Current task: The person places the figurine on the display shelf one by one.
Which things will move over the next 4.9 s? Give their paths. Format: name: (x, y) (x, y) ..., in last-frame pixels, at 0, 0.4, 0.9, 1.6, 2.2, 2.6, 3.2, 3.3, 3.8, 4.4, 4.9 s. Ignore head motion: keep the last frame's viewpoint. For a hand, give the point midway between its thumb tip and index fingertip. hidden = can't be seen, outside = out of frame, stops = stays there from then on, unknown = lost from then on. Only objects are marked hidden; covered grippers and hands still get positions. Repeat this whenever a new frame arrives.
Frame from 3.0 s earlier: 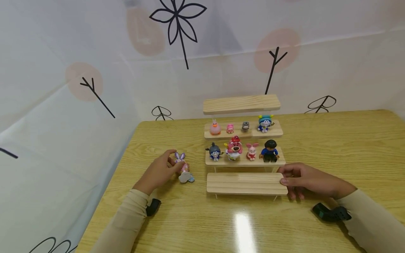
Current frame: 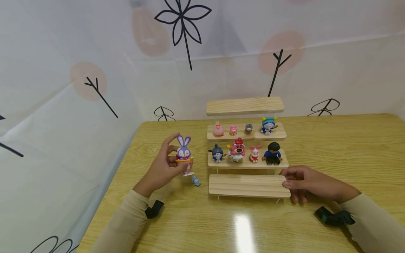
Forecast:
purple rabbit figurine: (184, 157) (187, 156) (192, 159) (216, 165) (239, 171) (250, 175) (253, 179) (253, 179) (254, 181) stops
left hand: (190, 149) (190, 149) (196, 151) (220, 162) (247, 169) (259, 175) (262, 180) (263, 182) (263, 184) (265, 182) (266, 183)

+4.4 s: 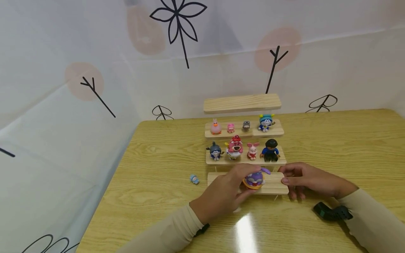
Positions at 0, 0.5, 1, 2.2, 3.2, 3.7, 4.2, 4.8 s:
left hand: (263, 180) (264, 180) (263, 180) (233, 176) (197, 163) (199, 178) (201, 180) (202, 181)

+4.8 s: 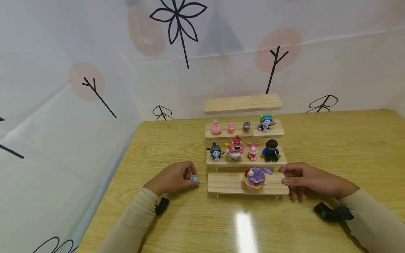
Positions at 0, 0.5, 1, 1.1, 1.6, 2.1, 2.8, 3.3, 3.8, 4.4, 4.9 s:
small light blue figurine: (195, 180) (194, 179) (196, 176) (197, 175) (198, 171) (199, 171) (204, 174) (210, 179) (213, 180) (225, 180) (228, 181)
left hand: (203, 182) (203, 181) (204, 178) (205, 177) (207, 174) (209, 174) (214, 179) (219, 182) (223, 183) (236, 184) (238, 184)

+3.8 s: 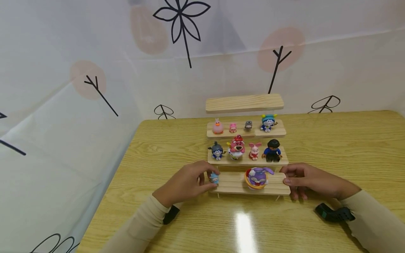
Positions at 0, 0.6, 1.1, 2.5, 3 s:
small light blue figurine: (215, 179) (227, 180) stops
left hand: (224, 182) (237, 184) stops

